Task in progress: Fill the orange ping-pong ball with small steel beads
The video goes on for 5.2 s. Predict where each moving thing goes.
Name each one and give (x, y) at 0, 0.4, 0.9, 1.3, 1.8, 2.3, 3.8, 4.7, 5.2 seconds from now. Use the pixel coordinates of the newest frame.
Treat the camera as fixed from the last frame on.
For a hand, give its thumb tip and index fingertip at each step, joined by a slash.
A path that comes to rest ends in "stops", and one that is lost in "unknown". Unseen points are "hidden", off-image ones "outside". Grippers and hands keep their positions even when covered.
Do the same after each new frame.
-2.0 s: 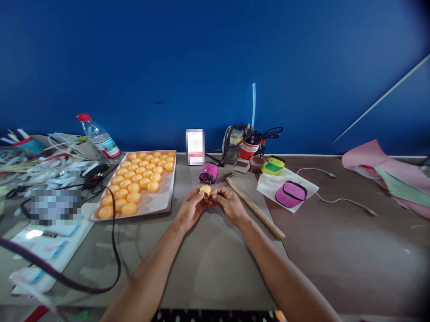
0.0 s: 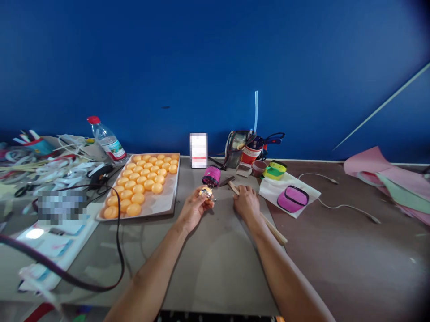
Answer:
orange ping-pong ball with steel beads: (206, 192) (204, 192) (195, 191) (193, 193) (196, 192) (197, 190) (202, 192) stops
wooden-handled hammer: (257, 211) (256, 209) (232, 209) (230, 209) (229, 211) (229, 205) (261, 210) stops
left hand: (206, 194)/(209, 189) (199, 188)/(205, 189) (191, 185)/(197, 187) (190, 186)/(196, 188) (191, 186)/(198, 193) (193, 186)/(200, 193) (201, 192)/(200, 185) (199, 189)/(199, 186) (203, 191)/(202, 187)
right hand: (237, 195)/(238, 191) (239, 190)/(236, 187) (220, 199)/(213, 198) (218, 203)/(210, 202) (216, 204)/(208, 202) (219, 200)/(211, 198) (244, 191)/(243, 188) (229, 195)/(221, 190) (229, 194)/(223, 195)

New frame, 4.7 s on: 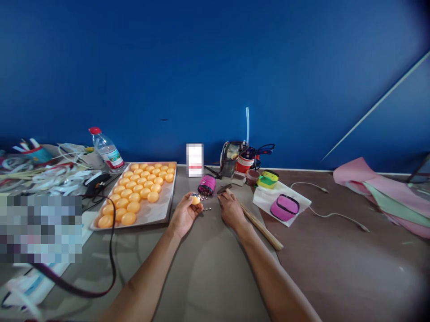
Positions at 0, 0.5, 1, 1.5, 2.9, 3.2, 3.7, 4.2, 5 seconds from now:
left hand: (194, 198)/(194, 195) (198, 200)/(198, 196) (198, 201)/(198, 196) (199, 202)/(199, 197) (197, 201)/(198, 196) (196, 201)/(197, 196) (200, 204)/(200, 195) (204, 209)/(202, 199) (202, 203)/(202, 197)
right hand: (224, 204)/(217, 199) (225, 203)/(218, 204) (218, 203)/(214, 201) (220, 205)/(216, 200) (220, 206)/(217, 208) (220, 205)/(218, 206) (219, 203)/(215, 203) (213, 203)/(213, 203) (219, 198)/(218, 197)

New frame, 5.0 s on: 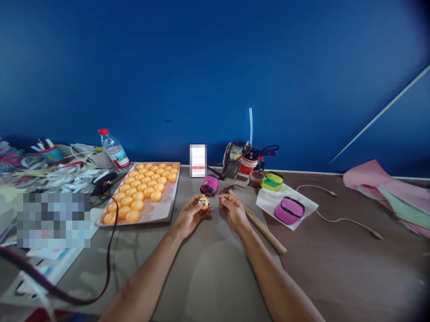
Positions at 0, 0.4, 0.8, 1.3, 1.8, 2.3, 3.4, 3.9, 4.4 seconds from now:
right hand: (221, 199)/(219, 198) (214, 205)/(210, 201) (212, 210)/(207, 209) (213, 209)/(210, 211) (216, 201)/(213, 201) (214, 204)/(215, 202) (211, 207)/(210, 208) (211, 208)/(212, 209) (216, 202)/(217, 204)

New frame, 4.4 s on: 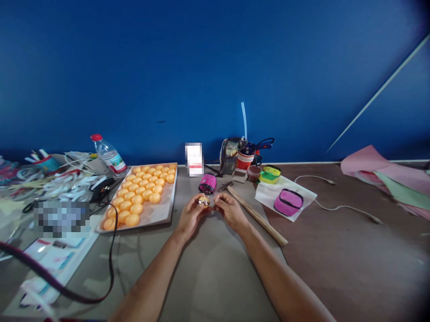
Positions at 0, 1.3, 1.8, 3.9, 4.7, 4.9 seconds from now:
right hand: (214, 200)/(216, 202) (230, 205)/(225, 206) (216, 203)/(213, 202) (211, 208)/(211, 209) (236, 200)/(239, 193) (239, 200)/(240, 197)

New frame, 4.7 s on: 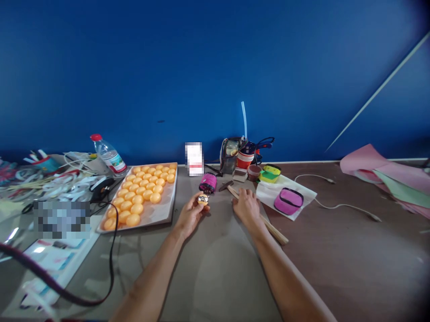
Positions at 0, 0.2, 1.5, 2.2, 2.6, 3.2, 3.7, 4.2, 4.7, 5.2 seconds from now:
orange ping-pong ball with steel beads: (203, 199) (203, 202) (201, 200) (199, 198) (195, 200) (197, 199) (198, 198) (197, 198) stops
wooden-handled hammer: (256, 213) (256, 213) (238, 207) (237, 209) (234, 210) (234, 210) (235, 209) (234, 210) (234, 208) (231, 210)
left hand: (205, 203)/(203, 194) (206, 204)/(204, 195) (205, 202)/(201, 197) (201, 200)/(200, 194) (200, 200)/(198, 193) (204, 201)/(201, 196) (201, 201)/(200, 191) (199, 200)/(197, 191) (193, 196)/(196, 190) (189, 193)/(198, 195)
right hand: (237, 199)/(240, 192) (239, 200)/(241, 196) (225, 200)/(226, 207) (226, 199)/(227, 206) (224, 201)/(227, 209) (225, 199)/(225, 207) (225, 199)/(226, 206) (224, 201)/(225, 207) (223, 200)/(223, 207) (221, 201)/(221, 208)

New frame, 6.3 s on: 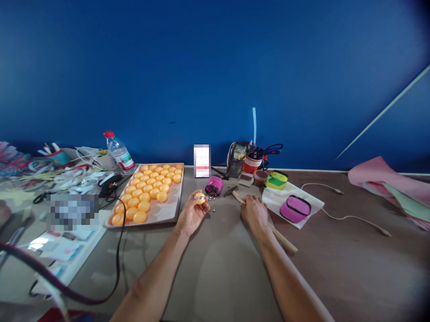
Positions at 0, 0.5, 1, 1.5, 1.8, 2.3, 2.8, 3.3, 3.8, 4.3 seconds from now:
orange ping-pong ball with steel beads: (200, 199) (208, 201) (211, 203) (211, 204) (212, 205) (213, 206) (212, 206) (213, 208) (214, 207) (210, 204)
left hand: (200, 198)/(200, 191) (211, 206)/(209, 194) (213, 208)/(212, 195) (214, 208)/(213, 197) (216, 209)/(215, 199) (218, 209)/(215, 199) (218, 210)/(215, 199) (218, 212)/(217, 200) (218, 212)/(218, 200) (215, 207)/(212, 199)
right hand: (245, 203)/(245, 202) (216, 211)/(213, 213) (225, 204)/(220, 206) (223, 211)/(220, 210) (224, 209)/(220, 211) (219, 205)/(220, 205) (218, 207)/(219, 208) (218, 209)/(220, 209) (217, 209)/(220, 209) (223, 207)/(220, 206)

